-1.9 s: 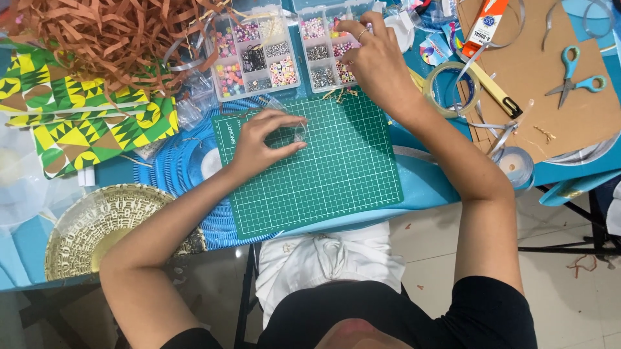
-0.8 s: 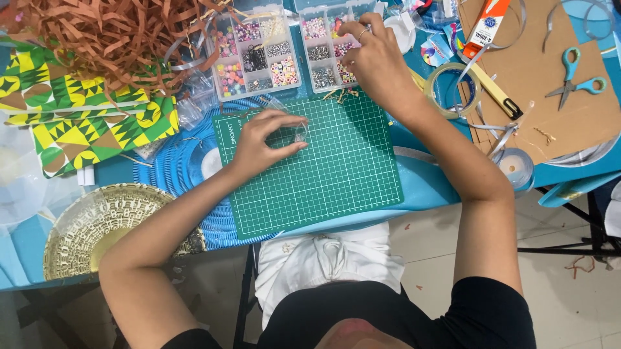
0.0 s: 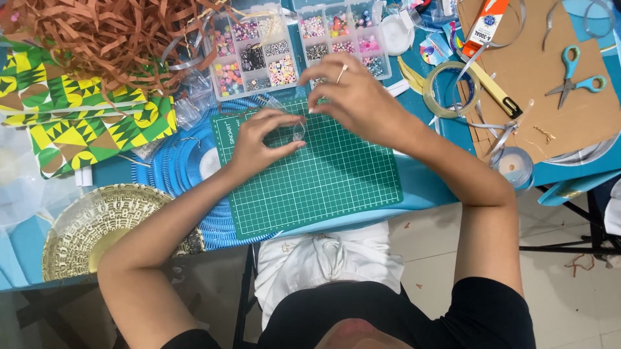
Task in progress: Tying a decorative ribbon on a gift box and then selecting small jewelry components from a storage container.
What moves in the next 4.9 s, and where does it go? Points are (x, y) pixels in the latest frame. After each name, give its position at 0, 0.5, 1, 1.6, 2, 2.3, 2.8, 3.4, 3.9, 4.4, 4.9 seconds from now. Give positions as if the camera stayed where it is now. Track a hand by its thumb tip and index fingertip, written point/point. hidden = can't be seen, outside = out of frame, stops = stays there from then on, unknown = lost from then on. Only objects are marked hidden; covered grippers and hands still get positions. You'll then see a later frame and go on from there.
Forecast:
right hand: (313, 108)/(315, 104) (320, 94)/(321, 92) (361, 66)/(359, 76) (298, 128)/(300, 121) (342, 55)/(348, 59) (347, 74)/(352, 81) (350, 69)/(350, 70) (350, 58)/(354, 66) (359, 54)/(350, 64) (353, 56)/(348, 68) (345, 71)/(347, 69)

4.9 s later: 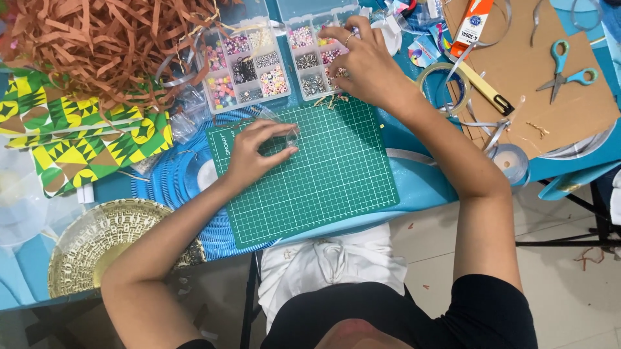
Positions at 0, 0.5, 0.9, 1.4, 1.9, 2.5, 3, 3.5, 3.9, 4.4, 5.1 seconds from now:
right hand: (334, 78)/(336, 76) (322, 83)/(327, 81) (294, 134)/(294, 130) (346, 57)/(347, 61) (341, 68)/(337, 65) (344, 65)/(339, 65) (340, 66)/(341, 65) (335, 71)/(341, 70) (337, 70)/(344, 76) (336, 69)/(345, 73) (300, 124)/(301, 117)

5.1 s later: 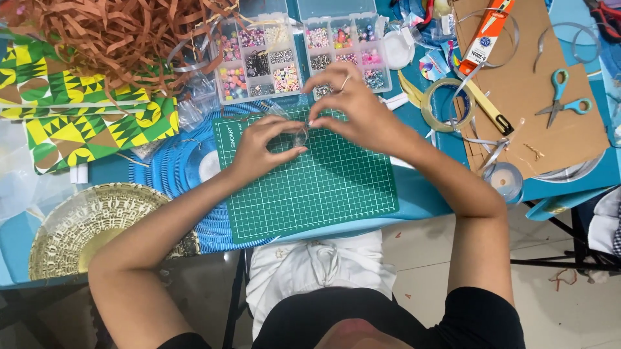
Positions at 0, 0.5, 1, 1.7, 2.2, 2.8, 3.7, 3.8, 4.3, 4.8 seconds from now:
small clear plastic zip bag: (301, 138) (296, 145) (303, 139) (299, 156) (298, 164) (299, 155) (295, 150) stops
left hand: (305, 151)/(304, 126) (291, 133)/(300, 122) (303, 145)/(311, 145) (290, 140)/(305, 135) (297, 175)/(309, 147) (300, 166)/(304, 140) (300, 159)/(300, 135) (300, 160)/(300, 135) (300, 159)/(299, 135) (300, 157)/(301, 128)
right hand: (311, 125)/(313, 118) (301, 128)/(301, 127) (306, 123)/(311, 122) (299, 137)/(306, 136) (297, 156)/(304, 152) (299, 149)/(306, 143) (296, 150)/(297, 148) (297, 150)/(297, 147) (302, 152)/(298, 146) (306, 144)/(302, 140)

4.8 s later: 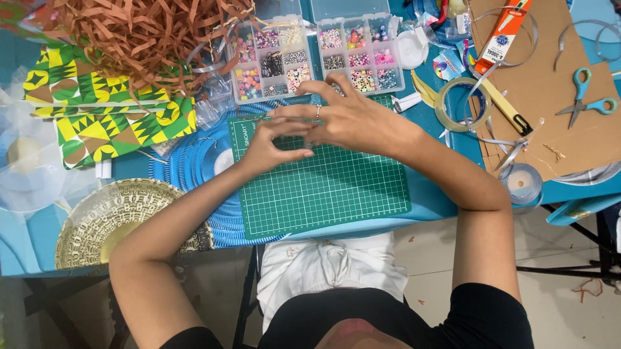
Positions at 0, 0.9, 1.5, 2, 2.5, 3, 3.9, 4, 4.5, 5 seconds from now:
left hand: (312, 156)/(314, 128) (314, 156)/(319, 137) (317, 164)/(321, 142) (317, 165)/(321, 140) stops
right hand: (318, 143)/(314, 139) (311, 80)/(317, 80) (313, 77)/(314, 80) (322, 89)/(314, 83) (320, 89)/(314, 80) (313, 65)/(315, 75) (310, 70)/(311, 81) (311, 71)/(311, 83) (313, 71)/(315, 86) (303, 71)/(313, 83)

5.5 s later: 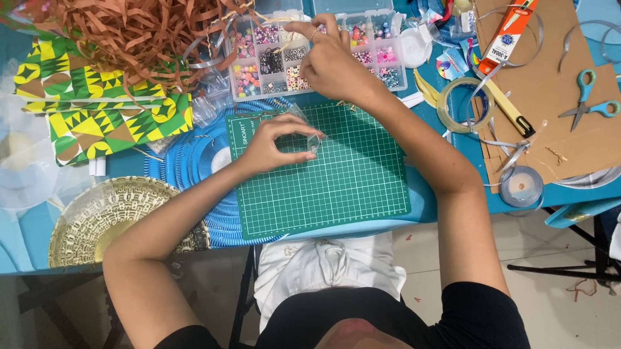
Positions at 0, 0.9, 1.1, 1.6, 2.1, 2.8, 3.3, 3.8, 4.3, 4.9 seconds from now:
small clear plastic zip bag: (313, 143) (306, 133) (303, 129) (306, 132) stops
left hand: (316, 156)/(320, 135) (311, 144)/(313, 124) (309, 142)/(307, 119) (309, 143)/(312, 123) (312, 147)/(314, 126) stops
right hand: (306, 69)/(315, 86) (298, 85)/(302, 86) (309, 117)/(309, 114) (300, 75)/(301, 76) (303, 78)/(305, 81) (305, 69)/(312, 74) (306, 76)/(313, 83) (291, 78)/(287, 75) (301, 68)/(292, 70) (308, 63)/(301, 66)

